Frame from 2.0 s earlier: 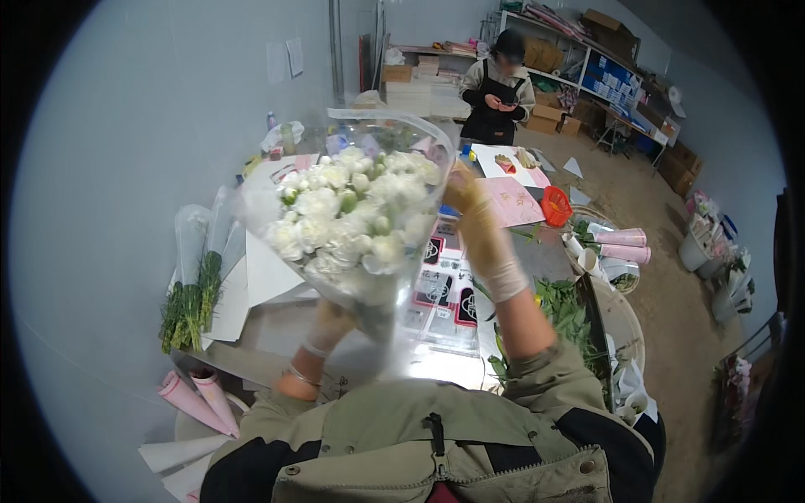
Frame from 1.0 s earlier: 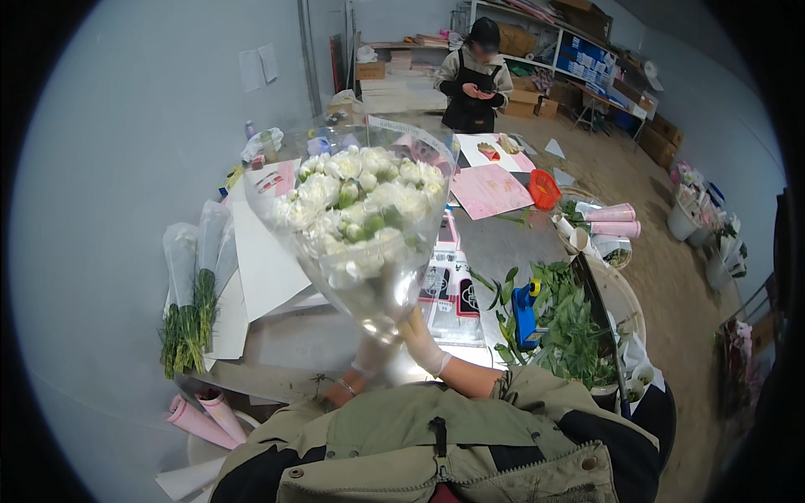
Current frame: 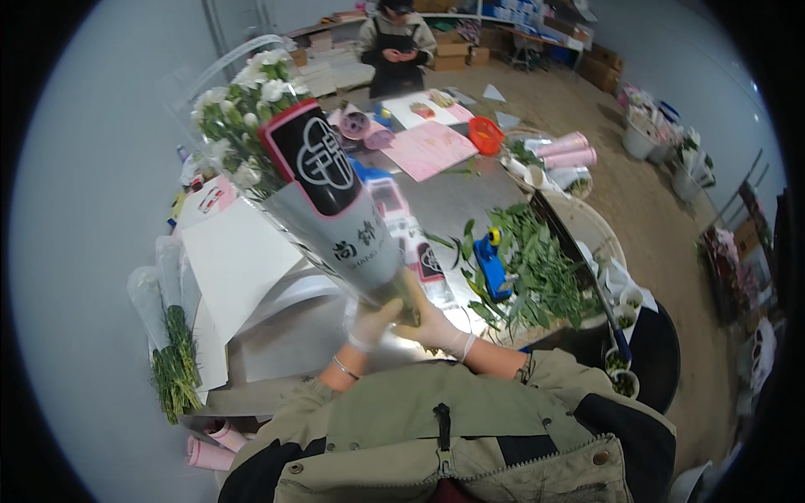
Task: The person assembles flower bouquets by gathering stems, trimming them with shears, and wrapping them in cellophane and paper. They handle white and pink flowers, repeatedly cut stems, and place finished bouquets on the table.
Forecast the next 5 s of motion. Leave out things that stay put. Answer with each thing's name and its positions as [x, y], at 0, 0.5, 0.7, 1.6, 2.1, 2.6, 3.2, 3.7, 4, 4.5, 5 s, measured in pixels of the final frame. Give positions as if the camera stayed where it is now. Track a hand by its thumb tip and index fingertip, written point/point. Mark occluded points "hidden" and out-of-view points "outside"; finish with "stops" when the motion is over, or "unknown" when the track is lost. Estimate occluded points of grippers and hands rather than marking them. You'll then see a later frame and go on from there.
white carnation bouquet in printed cellophane: [321, 195] [384, 264] [396, 312] [426, 313] [447, 318] [442, 301] [428, 313] [393, 359] [415, 372] [526, 408] [555, 459]
left hand: [397, 302]/[389, 274] [478, 346]/[490, 314] [466, 332]/[476, 285] [482, 314]/[478, 295] [486, 335]/[484, 315] [489, 310]/[482, 288] [474, 318]/[468, 298] [453, 399]/[462, 381] [463, 433]/[475, 415] [486, 467]/[481, 467] [518, 478]/[519, 481]
right hand: [395, 329]/[408, 268] [478, 307]/[477, 278] [478, 329]/[475, 299] [507, 321]/[505, 327] [506, 302]/[503, 287] [513, 300]/[509, 300] [506, 297]/[509, 281] [513, 388]/[515, 370] [505, 422]/[503, 419] [554, 489]/[559, 479] outside

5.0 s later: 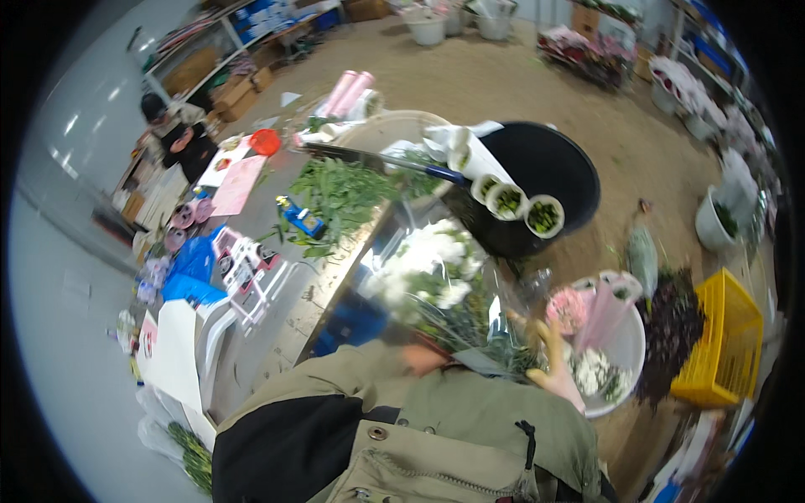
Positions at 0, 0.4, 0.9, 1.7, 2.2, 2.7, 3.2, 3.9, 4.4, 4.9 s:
white carnation bouquet in printed cellophane: [450, 302] [528, 353] [662, 416] hidden hidden hidden hidden hidden hidden hidden
bunch of pink carnations: [176, 428] [176, 428] [176, 428] [176, 428] [176, 428] [177, 429] [168, 418] [202, 256] [254, 224] [282, 272]
frosted white flower sleeve: [154, 406] [154, 406] [154, 406] [154, 406] [154, 406] [154, 408] [141, 402] [180, 227] [235, 198] [276, 208]
left hand: [450, 344]/[459, 346] [505, 351]/[512, 350] [490, 343]/[495, 341] [365, 382]/[365, 378] [277, 378]/[268, 369] [218, 448]/[204, 456] [203, 433]/[205, 435] [223, 337]/[196, 327] [259, 283]/[238, 268] [254, 329]/[238, 306]
right hand: [526, 374]/[552, 317] [534, 386]/[547, 365] [631, 415]/[642, 414] [610, 379]/[619, 379] [566, 323]/[579, 314] [450, 289]/[453, 272] [280, 263]/[270, 247] [209, 313]/[212, 315] [256, 281]/[264, 280] [318, 132]/[325, 143]

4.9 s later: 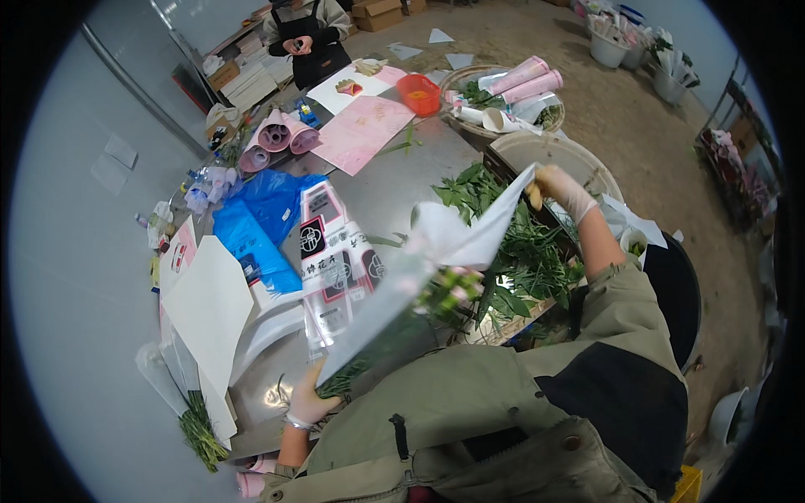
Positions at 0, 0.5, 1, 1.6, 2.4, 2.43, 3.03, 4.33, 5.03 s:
bunch of pink carnations: [396, 327] [334, 281] [186, 261] [238, 338] [248, 338] [243, 339] [246, 340] [250, 348] [269, 335]
frosted white flower sleeve: [434, 258] [610, 129] [603, 200] stops
left hand: [339, 398]/[326, 357] [340, 381]/[318, 352] [262, 287]/[239, 259] [188, 346]/[182, 325] [165, 374]/[171, 353] [163, 380]/[167, 359] [173, 373]/[175, 348] [191, 359]/[198, 343] [183, 366]/[190, 348]
right hand: [532, 169]/[531, 188] [627, 166]/[620, 164] [371, 314]/[352, 258] [393, 279]/[390, 275] [481, 193]/[479, 196] [506, 181]/[506, 184] [356, 305]/[324, 279] [364, 280]/[357, 275] [490, 211]/[498, 166]

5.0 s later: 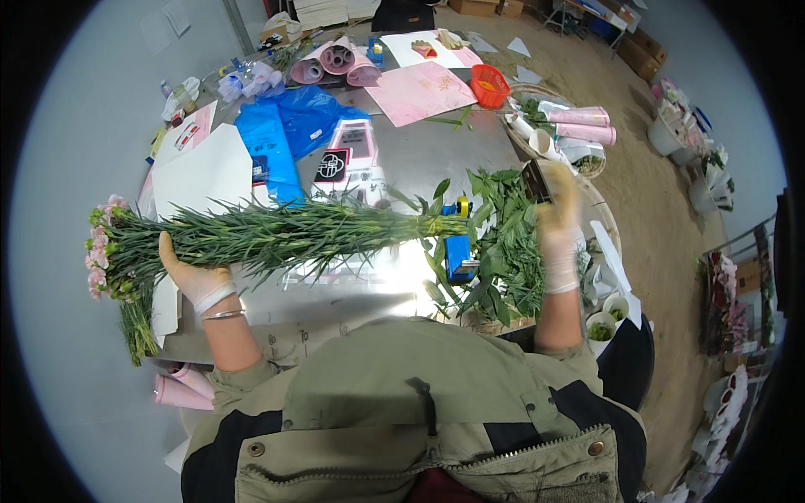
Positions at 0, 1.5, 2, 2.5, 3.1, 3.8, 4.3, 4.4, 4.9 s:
bunch of pink carnations: [264, 236] [241, 257] [236, 264] [223, 289] [223, 307] [220, 351] [218, 346] [219, 347] [232, 348]
left hand: [161, 234]/[176, 218] [166, 266]/[170, 213] [174, 282]/[174, 211] [133, 333]/[111, 269] [121, 314]/[101, 288] [95, 353]/[88, 362] [126, 354]/[113, 376] [137, 360]/[122, 381] [152, 366]/[136, 385]
right hand: [533, 209]/[556, 175] [365, 264]/[355, 228] [367, 279]/[370, 261] [514, 200]/[519, 195] [381, 293]/[373, 260] [592, 195]/[605, 195] [341, 318]/[320, 300] [339, 305]/[327, 300] [343, 311]/[346, 306]

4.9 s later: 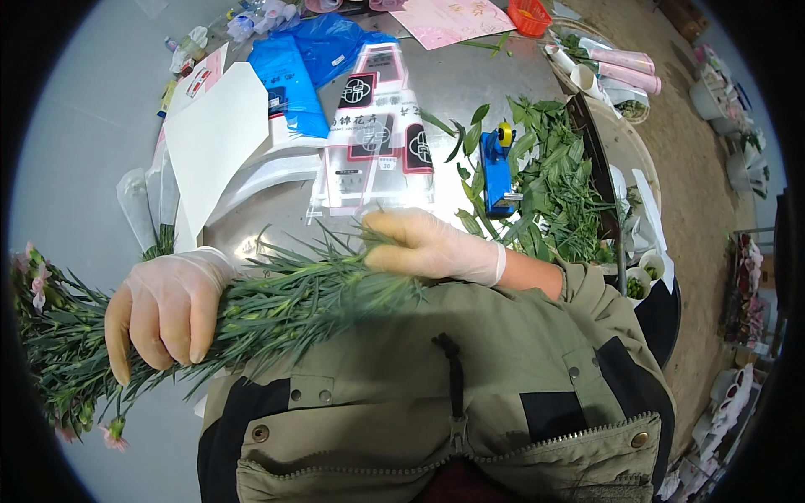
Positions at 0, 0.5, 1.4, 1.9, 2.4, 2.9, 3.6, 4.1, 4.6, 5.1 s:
bunch of pink carnations: [233, 319] [222, 326] [209, 239] [228, 224] [234, 252] [210, 245] [217, 243] [222, 256] [222, 259] [261, 177]
left hand: [145, 355]/[130, 382] [122, 368]/[113, 396] [127, 229]/[122, 204] [155, 221]/[155, 168] [116, 280]/[99, 247] [126, 253]/[110, 221] [139, 228]/[131, 207] [123, 248]/[114, 234] [126, 255]/[116, 233] [153, 214]/[162, 188]
right hand: [369, 259]/[373, 251] [522, 161]/[528, 156] [382, 233]/[380, 217] [385, 229]/[391, 214] [612, 144]/[619, 138] [380, 258]/[346, 227] [391, 247]/[384, 243] [428, 230]/[414, 211] [413, 227]/[414, 222] [664, 175]/[662, 172]

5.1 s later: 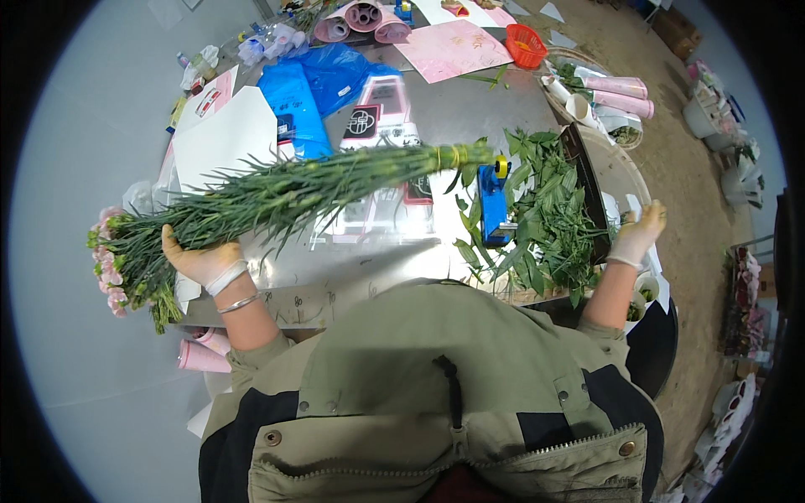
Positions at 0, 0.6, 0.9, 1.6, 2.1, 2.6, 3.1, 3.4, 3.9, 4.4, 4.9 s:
bunch of pink carnations: [270, 201] [316, 196] [294, 203] [194, 292] [195, 295] [199, 291] [201, 294] [199, 294] [196, 294] [188, 289] [189, 289]
printed cellophane sleeve: [375, 157] [375, 157] [375, 157] [375, 157] [375, 157] [375, 159] [359, 200] [366, 201] [353, 198] [345, 224] [347, 244]
left hand: [166, 226]/[175, 202] [204, 212]/[219, 195] [181, 227]/[190, 213] [147, 319]/[148, 306] [150, 317]/[151, 304] [152, 304]/[153, 290] [155, 310]/[156, 296] [154, 309]/[154, 294] [152, 308]/[152, 293] [151, 303]/[148, 284] [154, 298]/[151, 275]
right hand: [653, 197]/[652, 195] [447, 199]/[442, 212] [584, 209]/[586, 220] [377, 245]/[383, 220] [375, 261]/[381, 234] [381, 230]/[397, 208] [374, 284]/[375, 265] [384, 265]/[383, 257] [365, 244]/[360, 235] [335, 268]/[344, 261] [326, 257]/[328, 262]

